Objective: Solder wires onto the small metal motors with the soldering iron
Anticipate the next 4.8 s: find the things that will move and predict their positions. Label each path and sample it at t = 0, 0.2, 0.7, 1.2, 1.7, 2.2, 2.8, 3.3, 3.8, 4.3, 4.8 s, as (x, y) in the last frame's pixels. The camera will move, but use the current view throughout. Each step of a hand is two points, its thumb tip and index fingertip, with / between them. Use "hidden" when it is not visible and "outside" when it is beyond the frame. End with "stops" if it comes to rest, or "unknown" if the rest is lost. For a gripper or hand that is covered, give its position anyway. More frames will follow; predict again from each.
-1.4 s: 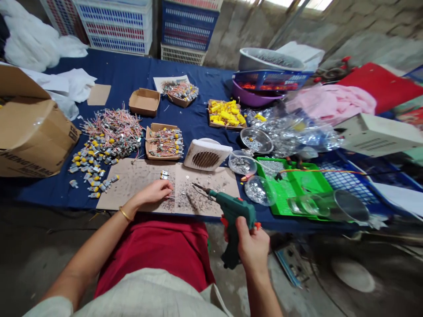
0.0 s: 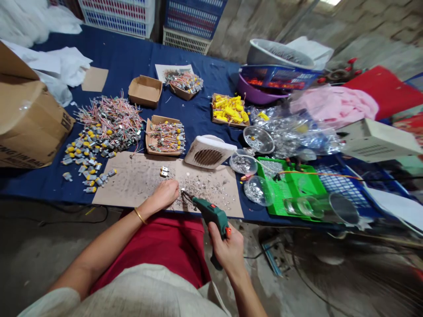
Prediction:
green soldering gun: (214, 217) (213, 217) (209, 215) (227, 228) (240, 228) (238, 226) (243, 223) (243, 225) (247, 225) (221, 208) (216, 206)
tiny circuit board with thin wires: (181, 192) (181, 192) (182, 192) hidden hidden hidden (169, 196) (169, 196) (165, 195) (146, 186) (153, 190)
left hand: (176, 189)/(177, 191) (176, 189)/(177, 191) (176, 190)/(177, 191) (177, 190)/(177, 192) (176, 190)/(177, 193) (175, 191)/(177, 193) (164, 179)/(171, 168) (164, 189)/(167, 177) (161, 193)/(157, 197) (144, 186)/(142, 184) (152, 188)/(152, 191)
right hand: (211, 222)/(209, 227) (209, 221)/(207, 224) (204, 220)/(203, 223) (222, 232)/(217, 234) (236, 230)/(228, 232) (235, 228)/(227, 229) (238, 225)/(232, 238) (239, 225)/(233, 238) (242, 225)/(237, 238) (218, 210)/(215, 223) (214, 208)/(212, 222)

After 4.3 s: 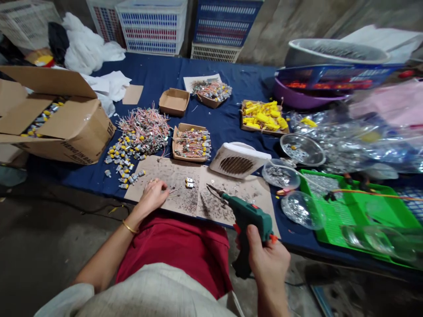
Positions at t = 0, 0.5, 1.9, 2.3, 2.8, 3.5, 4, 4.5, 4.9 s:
green soldering gun: (251, 222) (245, 219) (248, 230) (250, 231) (250, 232) (251, 228) (228, 207) (224, 205) (243, 215)
tiny circuit board with thin wires: (171, 190) (177, 194) (186, 202) (187, 202) (186, 203) (189, 198) (203, 206) (193, 199) (179, 200)
left hand: (168, 190)/(167, 189) (176, 192)/(175, 196) (185, 202)/(184, 206) (183, 199)/(182, 204) (181, 202)/(183, 204) (188, 199)/(185, 201) (203, 205)/(200, 206) (190, 196)/(190, 197) (179, 192)/(177, 197)
right hand: (246, 223)/(244, 238) (243, 220)/(240, 237) (249, 230)/(242, 241) (251, 231)/(244, 243) (251, 233)/(243, 245) (262, 225)/(241, 229) (248, 202)/(224, 192) (243, 201)/(223, 193) (256, 213)/(231, 215)

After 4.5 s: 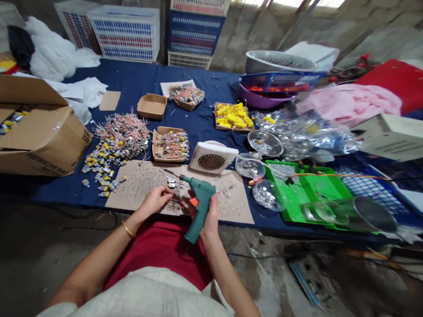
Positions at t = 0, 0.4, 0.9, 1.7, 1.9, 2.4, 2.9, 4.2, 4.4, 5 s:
green soldering gun: (201, 198) (218, 205) (217, 208) (217, 211) (220, 208) (203, 206) (201, 209) (196, 215) (198, 215) (199, 216)
tiny circuit board with thin wires: (174, 197) (161, 200) (159, 210) (161, 215) (161, 208) (167, 187) stops
left hand: (171, 195)/(172, 195) (161, 191)/(160, 197) (155, 212)/(157, 212) (158, 215)/(160, 215) (160, 201)/(163, 203) (163, 188)/(165, 190) stops
right hand: (216, 192)/(200, 188) (228, 201)/(209, 207) (225, 203)/(210, 211) (226, 207)/(210, 216) (223, 206)/(211, 214) (202, 210)/(202, 224) (199, 213)/(201, 224) (193, 224)/(191, 212) (195, 223)/(193, 213) (196, 223)/(195, 214)

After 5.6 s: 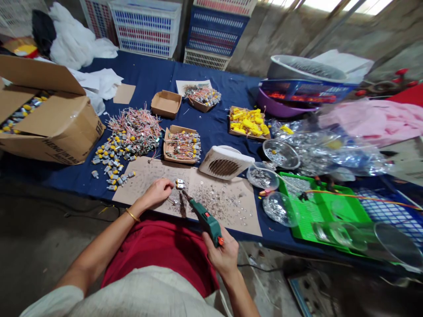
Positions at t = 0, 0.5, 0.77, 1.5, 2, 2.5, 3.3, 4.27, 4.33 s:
green soldering gun: (208, 223) (222, 228) (230, 195) (218, 188) (217, 187) (215, 187) (242, 219) (251, 229) (251, 226)
left hand: (167, 188)/(173, 188) (172, 193)/(173, 194) (173, 185)/(174, 187) (173, 185)/(174, 188) (173, 185)/(174, 188) stops
right hand: (205, 231)/(204, 221) (222, 233)/(218, 237) (230, 201)/(231, 216) (217, 191)/(224, 205) (216, 190)/(222, 203) (213, 191)/(222, 203) (244, 220)/(238, 232) (256, 229)/(244, 234) (255, 227)/(244, 234)

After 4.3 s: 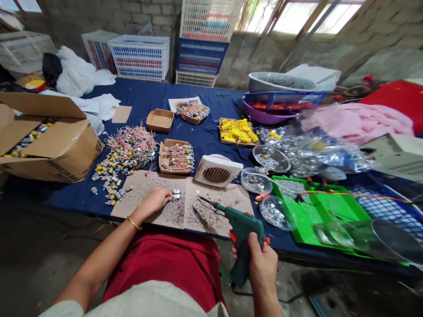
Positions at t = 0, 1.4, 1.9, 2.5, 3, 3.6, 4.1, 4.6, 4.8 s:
green soldering gun: (244, 230) (238, 214) (237, 217) (235, 220) (239, 220) (269, 253) (253, 249) (249, 244) (248, 243)
tiny circuit board with thin wires: hidden hidden (151, 201) (149, 199) (148, 196) (205, 210) (208, 217) stops
left hand: (171, 197)/(170, 202) (148, 175)/(146, 172) (151, 205)/(149, 196) (150, 195)/(150, 194) (150, 189)/(150, 192) (201, 212)/(202, 215) (205, 215)/(203, 217) stops
right hand: (247, 230)/(239, 239) (239, 212)/(235, 223) unknown

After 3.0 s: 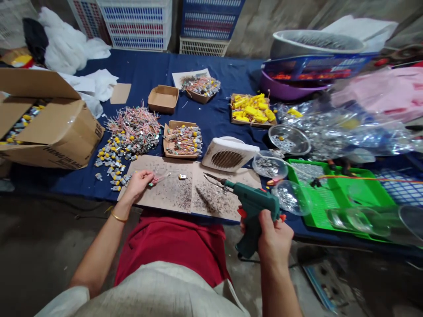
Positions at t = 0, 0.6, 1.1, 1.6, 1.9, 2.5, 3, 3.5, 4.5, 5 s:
green soldering gun: (254, 208) (286, 241) (267, 237) (263, 232) (262, 231) (252, 230) (272, 242) (278, 244) (273, 240) (275, 241)
tiny circuit board with thin wires: (154, 182) (214, 196) (217, 203) (216, 206) (216, 206) (217, 203) (216, 205) (215, 204) (202, 204) (204, 205)
left hand: (156, 175)/(156, 179) (211, 197)/(211, 201) (214, 200)/(211, 203) (214, 201)/(211, 203) (213, 201)/(211, 203) (214, 201)/(211, 203) (213, 201)/(211, 203) (212, 201)/(211, 203) (201, 202)/(199, 203) (204, 205)/(201, 207)
right hand: (260, 208)/(249, 215) (284, 245)/(277, 259) (265, 241)/(261, 256) (262, 236)/(256, 246) (260, 235)/(256, 246) (248, 236)/(245, 230) (270, 248)/(263, 253) (275, 247)/(269, 260) (271, 242)/(262, 256) (274, 244)/(266, 258)

